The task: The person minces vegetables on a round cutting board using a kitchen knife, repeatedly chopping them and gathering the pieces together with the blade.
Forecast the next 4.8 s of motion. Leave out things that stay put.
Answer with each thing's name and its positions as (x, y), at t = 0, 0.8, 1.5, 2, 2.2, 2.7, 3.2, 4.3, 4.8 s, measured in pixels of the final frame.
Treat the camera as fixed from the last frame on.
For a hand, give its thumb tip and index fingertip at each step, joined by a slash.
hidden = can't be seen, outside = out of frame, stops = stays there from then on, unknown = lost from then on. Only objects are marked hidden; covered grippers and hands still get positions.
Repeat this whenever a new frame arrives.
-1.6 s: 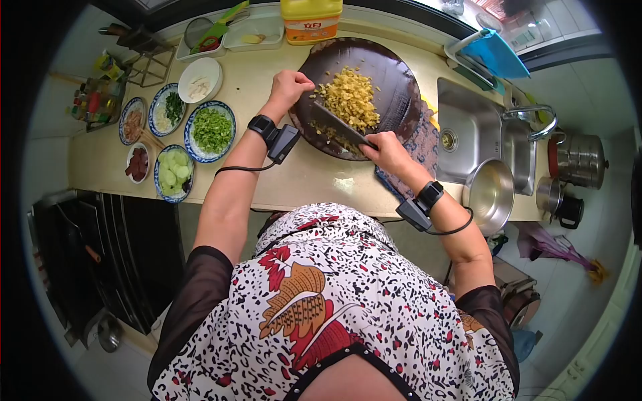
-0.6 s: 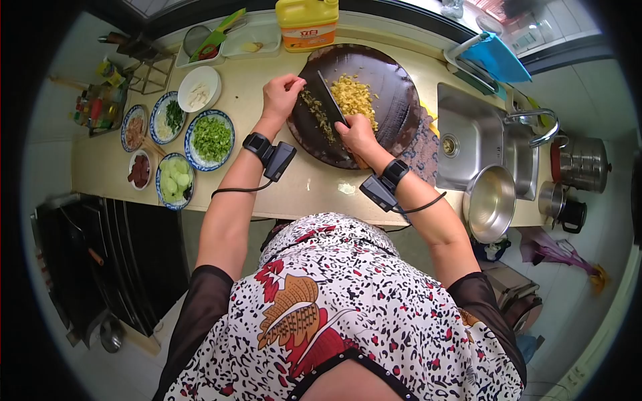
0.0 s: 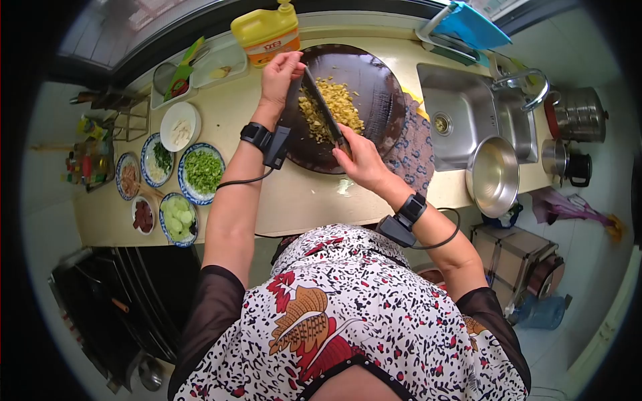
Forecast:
kitchen cleaver: (321, 104) (335, 106) (353, 112) (359, 110) (365, 103) (359, 106) (355, 110) (362, 108) (352, 112)
left hand: (296, 54)/(303, 54) (335, 48)/(334, 58) (365, 48)/(361, 60) (369, 48)/(367, 60) (375, 47)/(371, 58) (372, 53)/(367, 64) (370, 59)/(364, 68) (370, 55)/(365, 65) (365, 57)/(360, 68)
right hand: (337, 152)/(338, 124) (339, 143)/(345, 120) (359, 149)/(364, 129) (365, 149)/(369, 134) (373, 139)/(377, 131) (364, 146)/(370, 125) (358, 153)/(363, 133) (368, 148)/(373, 126) (355, 151)/(361, 132)

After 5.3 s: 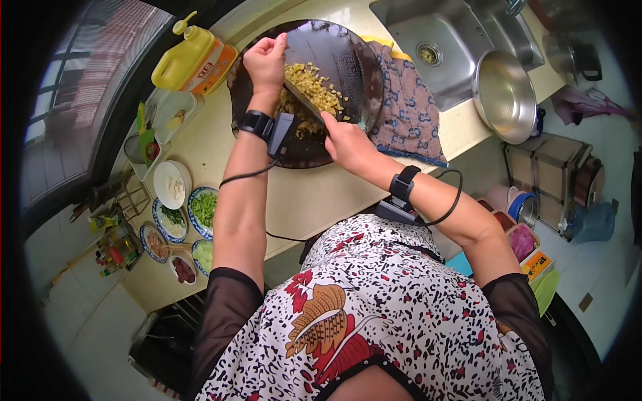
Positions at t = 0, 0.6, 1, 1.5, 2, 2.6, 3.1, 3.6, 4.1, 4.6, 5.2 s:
kitchen cleaver: (303, 100) (285, 102) (286, 107) (282, 114) (281, 118) (264, 123) (262, 129) (259, 130) (258, 134) (259, 133) (272, 132)
left hand: (284, 34)/(286, 47) (266, 32)/(268, 45) (262, 40)/(265, 52) (258, 47)/(261, 59) (250, 52)/(254, 63) (238, 61)/(243, 72) (232, 63)/(237, 75) (230, 66)/(235, 76) (226, 76)/(232, 88) (225, 76)/(231, 87) (236, 70)/(242, 81)
right hand: (328, 139)/(323, 113) (313, 142)/(315, 128) (313, 143)/(309, 121) (310, 146)/(308, 135) (308, 151)/(302, 131) (300, 161)/(295, 149) (296, 163)/(293, 152) (291, 165)/(289, 153) (293, 167)/(290, 158) (295, 164)/(293, 154) (301, 158)/(290, 138)

